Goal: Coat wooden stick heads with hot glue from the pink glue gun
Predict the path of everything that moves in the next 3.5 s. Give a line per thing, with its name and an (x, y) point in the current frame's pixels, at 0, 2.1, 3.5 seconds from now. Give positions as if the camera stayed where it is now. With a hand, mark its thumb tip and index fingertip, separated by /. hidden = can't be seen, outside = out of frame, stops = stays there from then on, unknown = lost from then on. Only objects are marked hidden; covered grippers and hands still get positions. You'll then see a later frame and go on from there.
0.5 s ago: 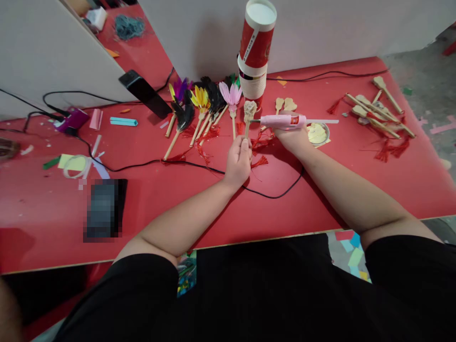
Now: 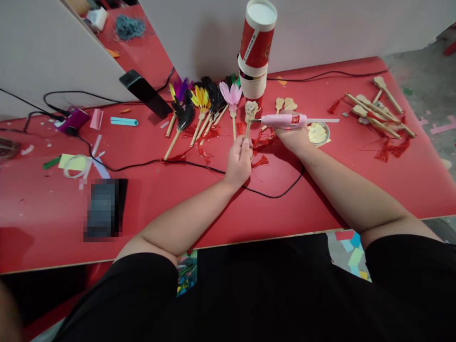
pink hot glue gun: (286, 121) (287, 132) hidden
wooden stick with carved head and red tassel: (249, 124) (258, 127) (226, 145)
left hand: (248, 133)/(249, 149) (258, 136)/(261, 141) (229, 151)/(229, 164)
right hand: (265, 126)/(278, 126) (267, 135)/(284, 138) unknown

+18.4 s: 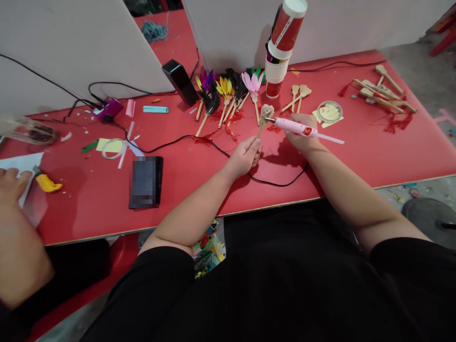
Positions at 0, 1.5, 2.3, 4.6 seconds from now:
pink hot glue gun: (295, 127) (295, 130) (286, 130) (291, 130)

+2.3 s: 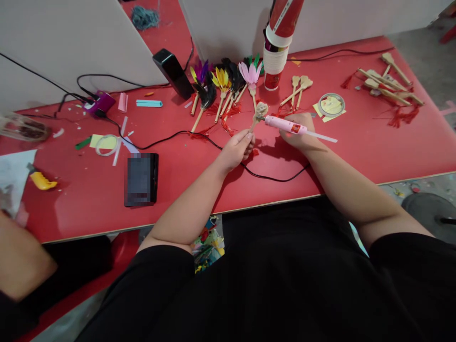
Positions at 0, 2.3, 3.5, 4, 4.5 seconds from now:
pink hot glue gun: (285, 125) (291, 125) hidden (295, 124) (294, 124)

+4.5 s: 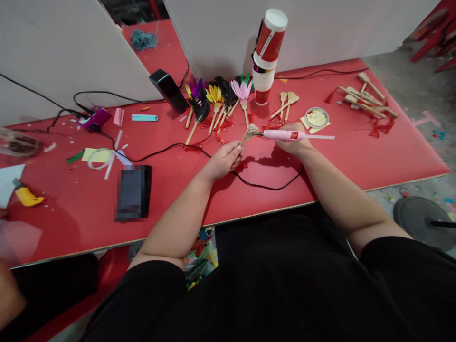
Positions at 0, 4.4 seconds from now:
pink hot glue gun: (283, 135) (274, 137)

